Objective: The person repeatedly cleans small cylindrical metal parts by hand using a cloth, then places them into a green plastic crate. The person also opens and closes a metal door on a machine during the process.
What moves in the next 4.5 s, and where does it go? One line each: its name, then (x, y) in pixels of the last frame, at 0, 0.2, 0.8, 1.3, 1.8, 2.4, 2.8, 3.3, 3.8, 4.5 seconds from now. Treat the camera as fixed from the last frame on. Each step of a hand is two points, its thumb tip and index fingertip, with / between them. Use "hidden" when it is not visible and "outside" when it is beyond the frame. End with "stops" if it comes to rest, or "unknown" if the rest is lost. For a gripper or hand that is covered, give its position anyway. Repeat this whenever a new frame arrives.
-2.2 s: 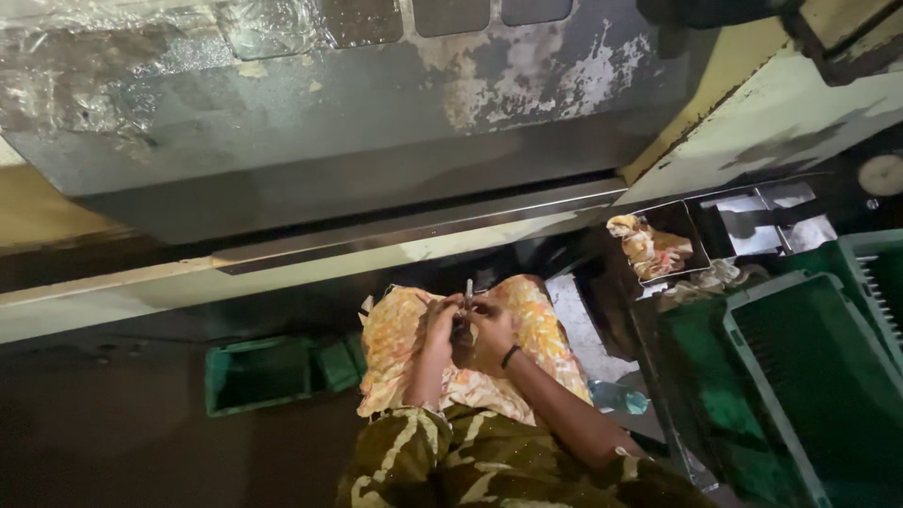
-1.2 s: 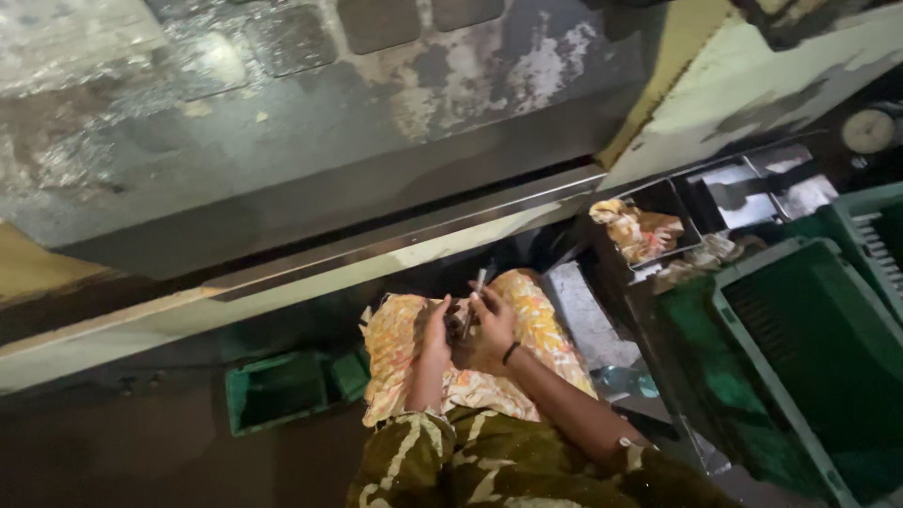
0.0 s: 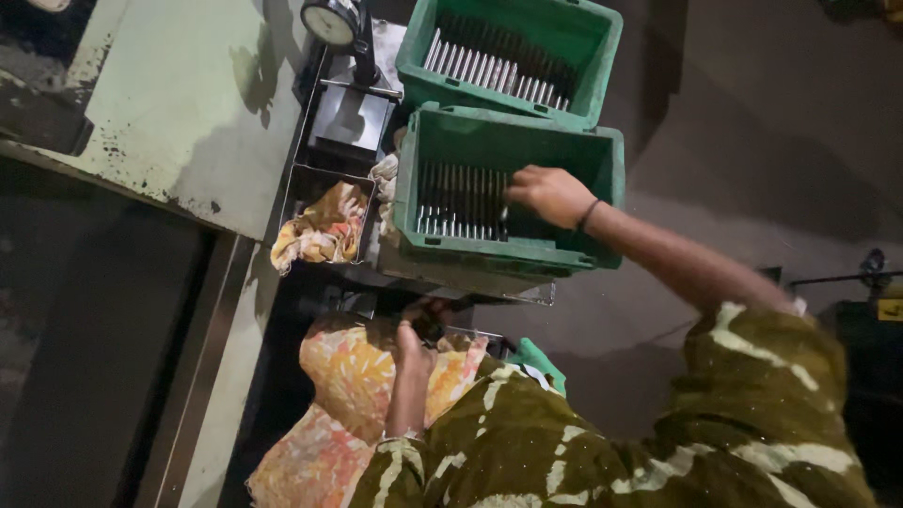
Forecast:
small steel rod: (505, 209) (515, 213) (524, 204) (511, 213) (511, 213) (511, 213) hidden hidden hidden hidden
small steel rod: hidden hidden hidden hidden hidden (443, 63) (465, 26) (417, 248) (313, 440) (322, 423)
dark metal gauge block: (427, 326) (426, 326) (430, 321) (424, 324) (425, 322) (427, 327) (432, 343) (343, 404) (311, 485) (309, 482)
left hand: (418, 309)/(427, 299) (420, 307)/(428, 298) (423, 304)/(432, 298) (419, 304)/(429, 301) (420, 302)/(430, 296) (420, 307)/(430, 304) (414, 327)/(423, 314) (320, 398)/(322, 383) (316, 469)/(287, 462) (273, 477)/(273, 485)
right hand: (526, 200)/(511, 195) (531, 221)/(531, 220) (533, 194)/(534, 192) (489, 64)/(480, 54) (449, 68)/(437, 57) (443, 67)/(438, 61) (447, 43)/(461, 21) (386, 245)/(384, 268) (295, 448)/(291, 434) (297, 427)/(306, 422)

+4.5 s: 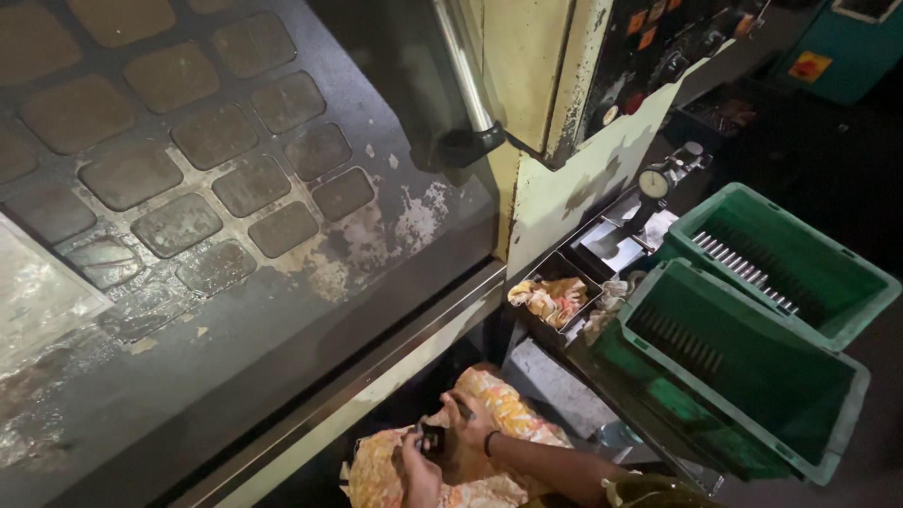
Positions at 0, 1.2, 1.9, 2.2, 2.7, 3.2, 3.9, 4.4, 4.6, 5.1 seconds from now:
small steel rod: (459, 409) (460, 409) (457, 409) (459, 413) (437, 434) (446, 434) (472, 379) (533, 355) (545, 349) (561, 349)
dark metal gauge block: (430, 440) (435, 439) (432, 439) (439, 433) (433, 446) (435, 447) (437, 423) (458, 320) (438, 215) (417, 102)
left hand: (414, 414)/(408, 420) (433, 421)/(417, 403) (434, 414)/(428, 398) (427, 411)/(434, 401) (419, 409)/(424, 407) (423, 415)/(426, 413) (426, 404)/(426, 392) (453, 312)/(457, 299) (475, 222)/(459, 186) (502, 98)/(436, 57)
right hand: (445, 396)/(446, 401) (445, 398)/(448, 399) (444, 402)/(447, 401) (444, 404)/(446, 406) (431, 442)/(424, 426) (437, 446)/(430, 431) (466, 369)/(453, 383) (533, 340)/(513, 346) (544, 331)/(526, 338) (562, 331)/(545, 339)

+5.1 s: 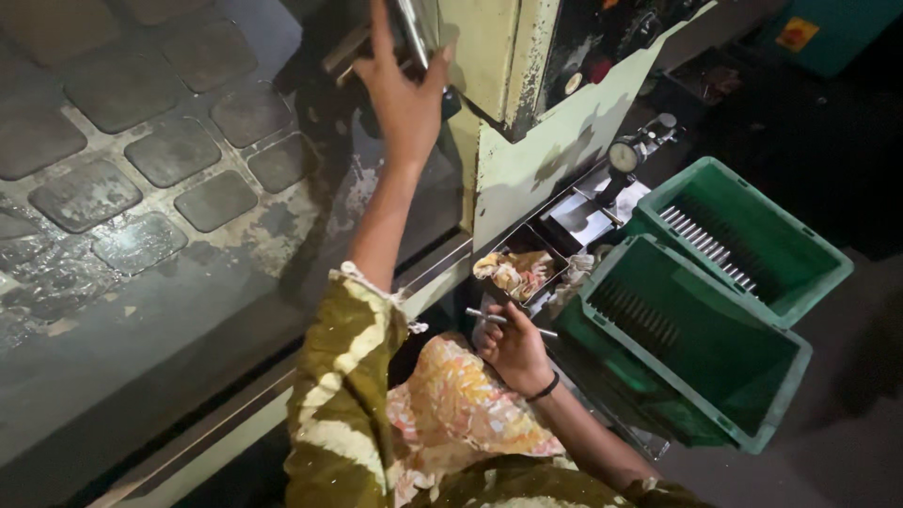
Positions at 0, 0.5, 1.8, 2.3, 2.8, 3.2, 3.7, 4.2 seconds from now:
small steel rod: (509, 323) (490, 333) (486, 343) (484, 339) (482, 339) (493, 336) (498, 311) (482, 284)
dark metal gauge block: (348, 54) (397, 43) (383, 59) (378, 56) (391, 53) (382, 54) (378, 60) (292, 103)
gray sliding machine door with bar handle: (141, 226) (141, 226) (141, 226) (141, 226) (141, 226) (141, 226) (138, 219) (36, 266)
left hand: (445, 53)/(368, 2) (456, 51)/(449, 15) (444, 65)/(442, 42) (447, 60)/(440, 43) (458, 62)/(451, 43) (448, 62)/(442, 41) (446, 62)/(438, 45) (368, 99)/(358, 84)
right hand: (511, 306)/(493, 313) (489, 315)/(476, 325) (486, 323)/(472, 333) (482, 322)/(468, 330) (479, 321)/(466, 331) (492, 319)/(477, 327) (497, 293)/(481, 301) (473, 270)/(475, 281)

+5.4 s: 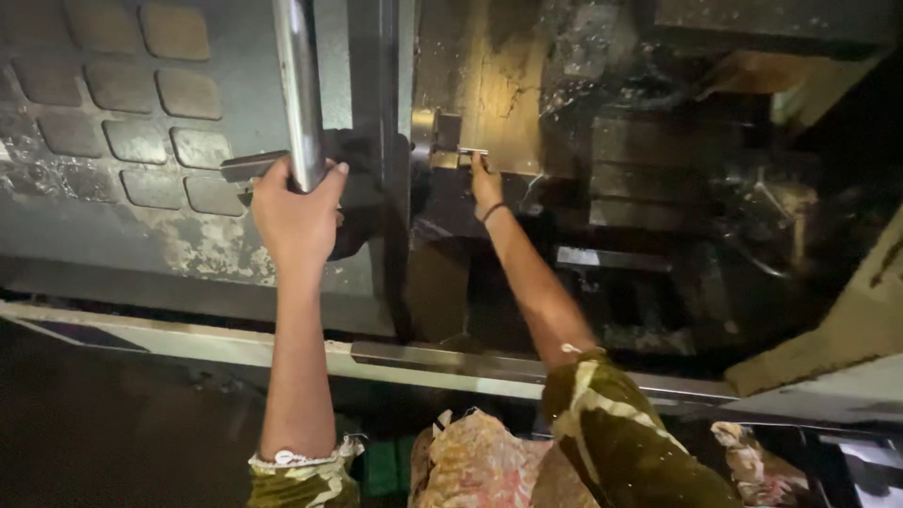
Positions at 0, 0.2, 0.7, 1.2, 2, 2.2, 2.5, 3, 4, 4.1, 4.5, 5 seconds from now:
small steel rod: (470, 150) (476, 147) (507, 164) (523, 155) (503, 160) (489, 158) (503, 162) (506, 171) (504, 176) (502, 175) (501, 185) (757, 299)
dark metal gauge block: (254, 167) (257, 167) (273, 165) (272, 168) (272, 168) (272, 170) (279, 170) (277, 172) (269, 174) (265, 175) (304, 212) (394, 202)
gray sliding machine door with bar handle: (162, 176) (166, 183) (173, 179) (172, 183) (173, 183) (173, 185) (181, 186) (183, 188) (176, 187) (173, 189) (169, 176) (296, 182)
left hand: (341, 167)/(327, 173) (343, 164)/(332, 168) (361, 163)/(347, 168) (361, 167)/(348, 170) (359, 168)/(349, 170) (360, 169)/(349, 171) (366, 171)/(354, 174) (365, 172)/(351, 173) (358, 173)/(344, 170) (355, 173)/(343, 172) (346, 186)/(338, 177) (423, 172)/(408, 167)
right hand: (474, 152)/(472, 161) (480, 143)/(475, 147) (522, 146)/(504, 153) (531, 151)/(508, 161) (518, 143)/(493, 150) (505, 136)/(481, 149) (502, 139)/(495, 159) (498, 165)/(495, 162) (492, 169)/(493, 161) (492, 174)/(495, 156) (503, 190)/(508, 175) (748, 303)/(753, 281)

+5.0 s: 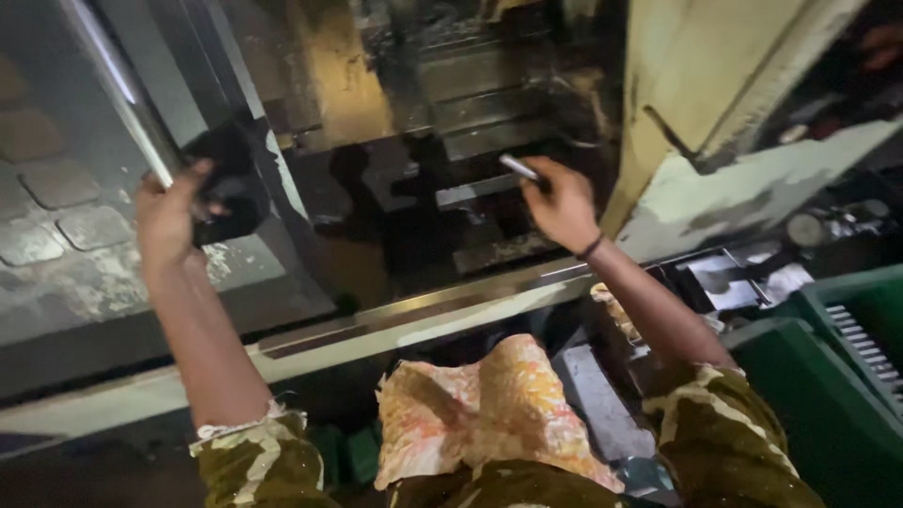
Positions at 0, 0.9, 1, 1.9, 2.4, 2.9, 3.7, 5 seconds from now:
small steel rod: (529, 174) (778, 157) (788, 160) (554, 325) (479, 349) (468, 355) stops
dark metal gauge block: (190, 205) (548, 75) (565, 64) (483, 302) (438, 367) (441, 364) (432, 359) (453, 360)
gray sliding machine door with bar handle: (99, 226) (353, 147) (356, 138) (329, 267) stops
left hand: (205, 166)/(191, 167) (624, 60)/(606, 68) (645, 47)/(625, 54) (496, 289)/(508, 286) (452, 366)/(436, 348) (446, 354)/(422, 344) (442, 352)/(433, 345) (444, 348)/(453, 353)
right hand: (525, 179)/(523, 160) (772, 166)/(802, 126) (776, 175)/(797, 133) (556, 314)/(548, 312) (477, 347)/(475, 344) (468, 351)/(464, 355) stops

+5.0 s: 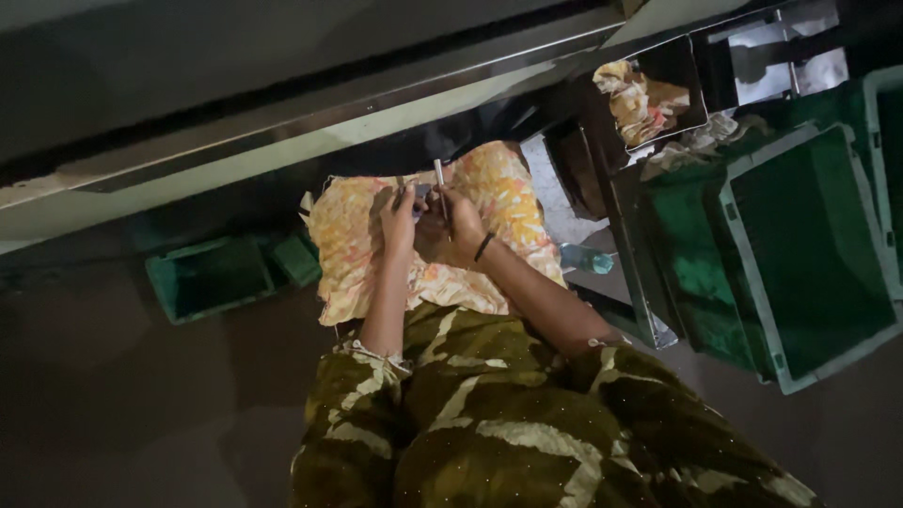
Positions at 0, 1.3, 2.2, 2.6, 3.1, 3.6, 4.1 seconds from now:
small steel rod: (442, 193) (433, 202) (435, 206) (435, 206) (436, 211) (439, 213) (440, 219)
right hand: (441, 187)/(434, 199) (434, 194)/(417, 204) (435, 198)/(426, 215) (435, 195)/(426, 215) (434, 196)/(429, 221) (437, 201)/(434, 224) (440, 202)/(437, 228)

